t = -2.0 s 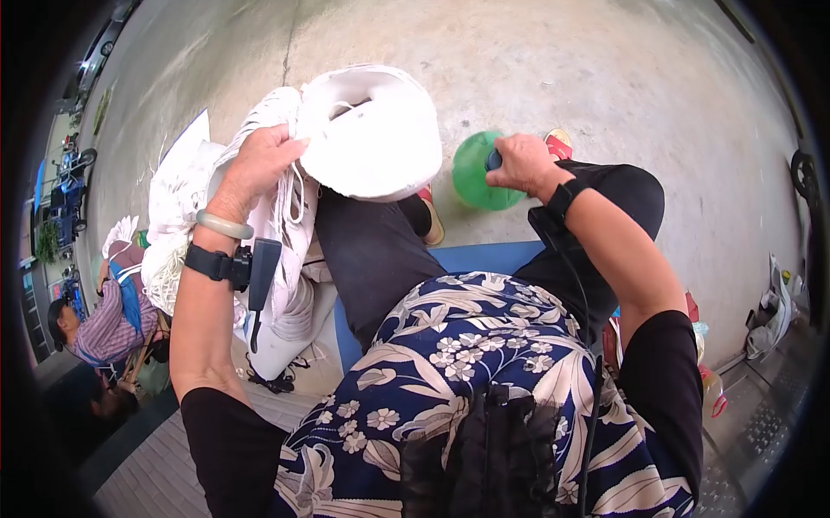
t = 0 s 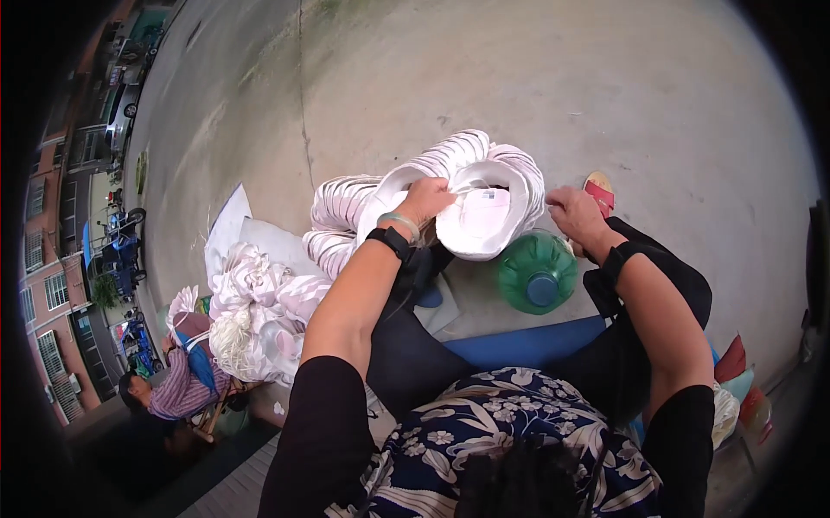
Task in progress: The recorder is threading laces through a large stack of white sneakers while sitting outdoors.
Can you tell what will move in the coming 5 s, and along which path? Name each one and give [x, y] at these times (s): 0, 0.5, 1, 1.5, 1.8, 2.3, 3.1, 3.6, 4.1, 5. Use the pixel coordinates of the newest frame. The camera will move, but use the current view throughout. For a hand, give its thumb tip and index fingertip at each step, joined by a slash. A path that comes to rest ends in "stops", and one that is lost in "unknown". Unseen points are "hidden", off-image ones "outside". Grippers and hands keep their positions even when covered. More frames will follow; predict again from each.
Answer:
long stack of white and pink shoe uppers: [428, 171] [436, 150] [439, 152] [433, 154] [430, 157] [433, 154] [439, 147] stops
white lace: hidden hidden [445, 186] [459, 189] [467, 170] [511, 124] [453, 125] [419, 125] [448, 135] [452, 179]
left hand: [449, 196]/[442, 198] [448, 175]/[446, 186] [432, 177]/[430, 176] [450, 194]/[446, 188] [454, 195]/[446, 191] [460, 189]/[453, 188] [444, 134]/[445, 142] [440, 141]/[442, 144] [449, 141]/[462, 142] [432, 179]/[445, 171]
right hand: [552, 207]/[548, 204] [474, 181]/[463, 176] [465, 179]/[463, 181] [475, 185]/[474, 190] [489, 141]/[490, 150] [545, 75]/[541, 93] [426, 87]/[431, 104] [392, 101]/[401, 115] [421, 95]/[424, 116] [455, 155]/[452, 173]

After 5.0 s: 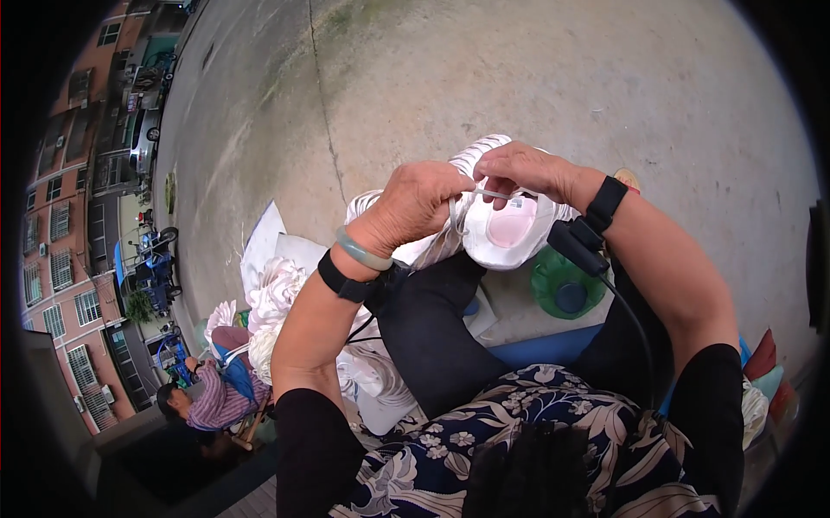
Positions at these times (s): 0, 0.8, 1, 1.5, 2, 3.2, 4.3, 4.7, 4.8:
white lace: [480, 193] [472, 208] [465, 192] [449, 202] [453, 226] [465, 220] [473, 187] [477, 177] [478, 169]
left hand: [460, 194]/[472, 186] [472, 200]/[478, 197] [463, 178]/[468, 194] [447, 182]/[450, 208] [455, 186]/[448, 226] [460, 210]/[456, 227] [459, 185]/[459, 178] [458, 176]/[463, 163] [460, 175]/[466, 160]
right hand: [482, 169]/[480, 186] [467, 189]/[471, 195] [463, 190]/[467, 195] [457, 218]/[455, 217] [461, 228]/[464, 227] [477, 229]/[480, 227] [481, 179]/[459, 176] [486, 163]/[472, 173] [489, 165]/[480, 171]

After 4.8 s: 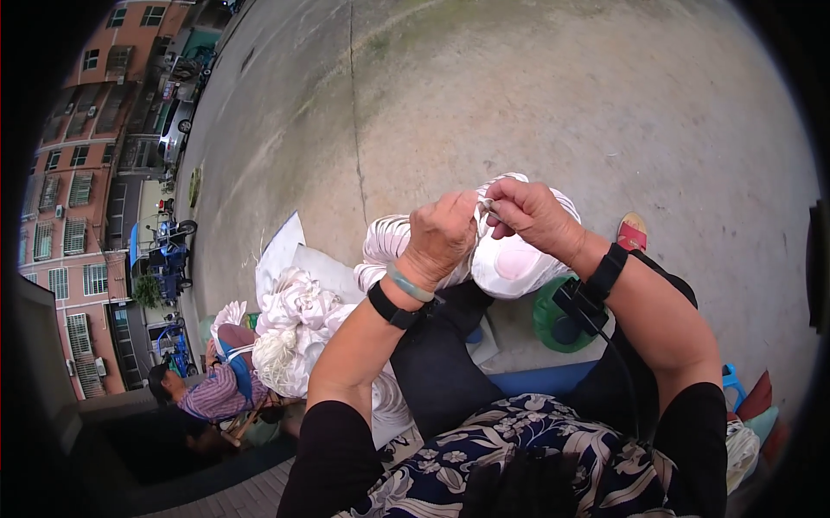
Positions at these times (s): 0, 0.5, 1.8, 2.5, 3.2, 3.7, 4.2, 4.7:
long stack of white and pink shoe uppers: [493, 186] [493, 186] [493, 186] [413, 234] [362, 389] [368, 349] [417, 310] [452, 293]
stack of white and pink shoe uppers: [521, 253] [521, 253] [521, 253] [530, 251] [506, 242] [527, 248] stops
white lace: [484, 205] [510, 191] [514, 203] [468, 197] [424, 302] [493, 366] [535, 366] [553, 381]
left hand: [468, 209]/[473, 195] [495, 200]/[498, 199] [474, 245]/[456, 250] [393, 177]/[393, 189] [366, 315]/[351, 320] [451, 375]/[454, 352] [367, 273]/[385, 263] [438, 212]/[466, 216]
right hand: [492, 201]/[485, 206] [530, 181]/[524, 185] [535, 187]/[536, 196] [507, 222]/[517, 225] [465, 310]/[463, 303] [509, 390]/[521, 383] [565, 416]/[580, 411] [558, 447]/[579, 434]

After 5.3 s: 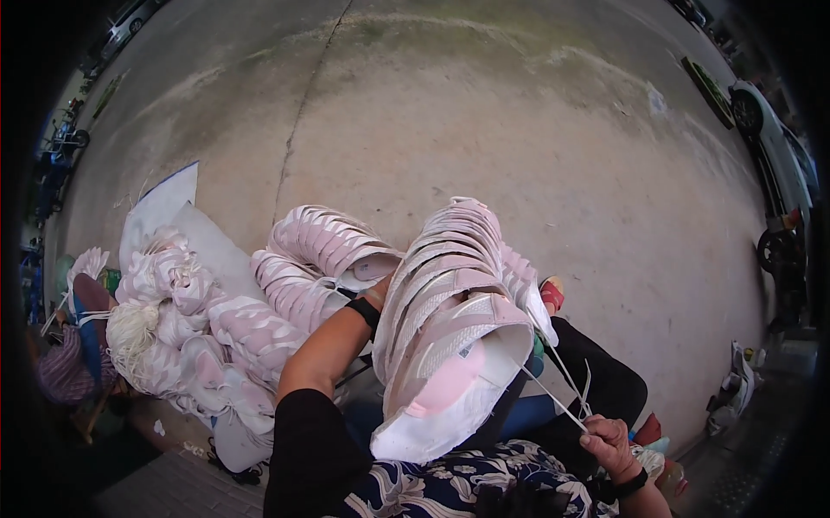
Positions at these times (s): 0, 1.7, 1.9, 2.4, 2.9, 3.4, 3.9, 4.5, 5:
long stack of white and pink shoe uppers: [447, 324] [537, 410] [480, 399] [414, 343] [405, 332] [408, 334] [403, 341] [414, 350] [444, 342]
left hand: [418, 248]/[438, 258] [369, 406]/[397, 404] [350, 400]/[377, 405] [366, 356]/[370, 382] [357, 317]/[349, 311] [381, 335]/[357, 322] [370, 349]/[363, 344] [409, 308]/[376, 272] [395, 297]/[396, 270]
right hand: [581, 443]/[584, 439] [658, 438]/[604, 367] [585, 423]/[531, 352] [443, 321]/[450, 318] [431, 292]/[434, 310] [417, 322]/[436, 306] [408, 349]/[416, 334] [404, 362]/[413, 348] [423, 340]/[433, 343]

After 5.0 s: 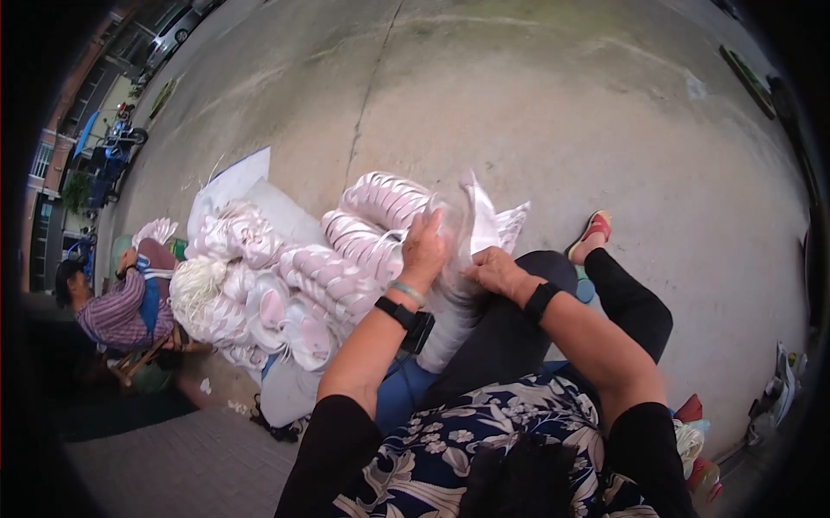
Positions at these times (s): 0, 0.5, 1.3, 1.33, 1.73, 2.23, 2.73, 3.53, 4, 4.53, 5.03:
long stack of white and pink shoe uppers: [464, 259] [456, 237] [467, 312] stops
white lace: hidden hidden [504, 299] [506, 307] [484, 315] [458, 323] [461, 322] [513, 301] [454, 333] [448, 326] [452, 301]
white and pink sneaker upper: hidden [519, 223] [562, 251] [562, 259] [562, 314] [561, 328] [553, 315] [558, 314] [537, 323] [559, 305] [551, 301]
left hand: [430, 239]/[430, 215] [460, 267]/[463, 255] [510, 317]/[498, 317] [512, 324]/[498, 323] [508, 341]/[491, 339] [517, 339]/[514, 342] [537, 302]/[532, 267] [527, 268]/[507, 274] [522, 398]/[496, 393] [528, 340]/[507, 336] [526, 309]/[509, 312]
right hand: [453, 274]/[462, 280] [525, 234]/[510, 235] [604, 254]/[594, 256] [604, 266]/[595, 269] [590, 331]/[577, 329] [585, 345]/[572, 328] [574, 340]/[566, 319] [573, 348]/[565, 324] [562, 349]/[553, 322] [585, 324]/[577, 298] [561, 330]/[563, 308]

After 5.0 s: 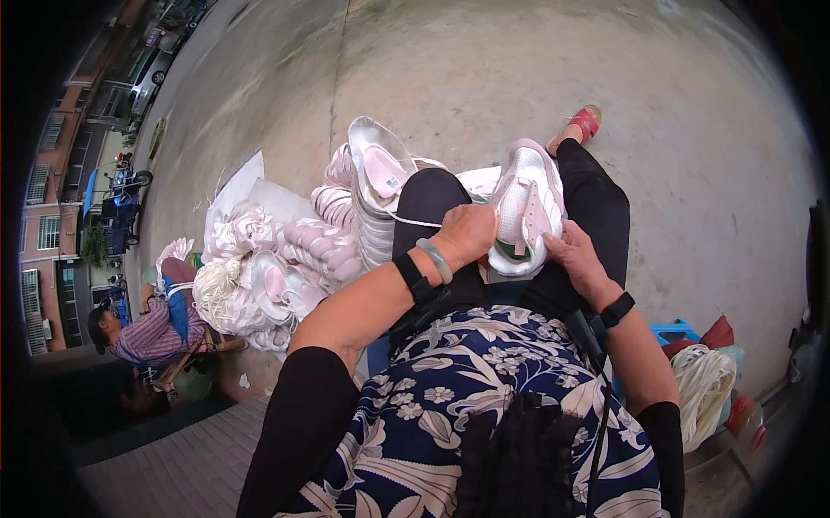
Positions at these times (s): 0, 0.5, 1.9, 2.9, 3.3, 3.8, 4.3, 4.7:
long stack of white and pink shoe uppers: [379, 194] [379, 194] [379, 194] [379, 194] [402, 164] [362, 234] stops
white lace: [418, 223] [433, 204] [441, 195] [469, 213] [456, 207] [492, 261] [422, 231] [438, 205]
left hand: [496, 220]/[482, 227] [502, 220]/[487, 220] [503, 214]/[493, 207] [425, 189]/[421, 191] [379, 185]/[364, 198] [475, 281]/[454, 284] [508, 241]/[491, 240] [507, 225]/[488, 235]
right hand: [541, 239]/[545, 218] [524, 244]/[546, 224] [533, 239]/[549, 229] [545, 242]/[554, 229] [549, 242]/[558, 231] [542, 243]/[552, 233] [542, 241]/[550, 241] [540, 237]/[550, 242]

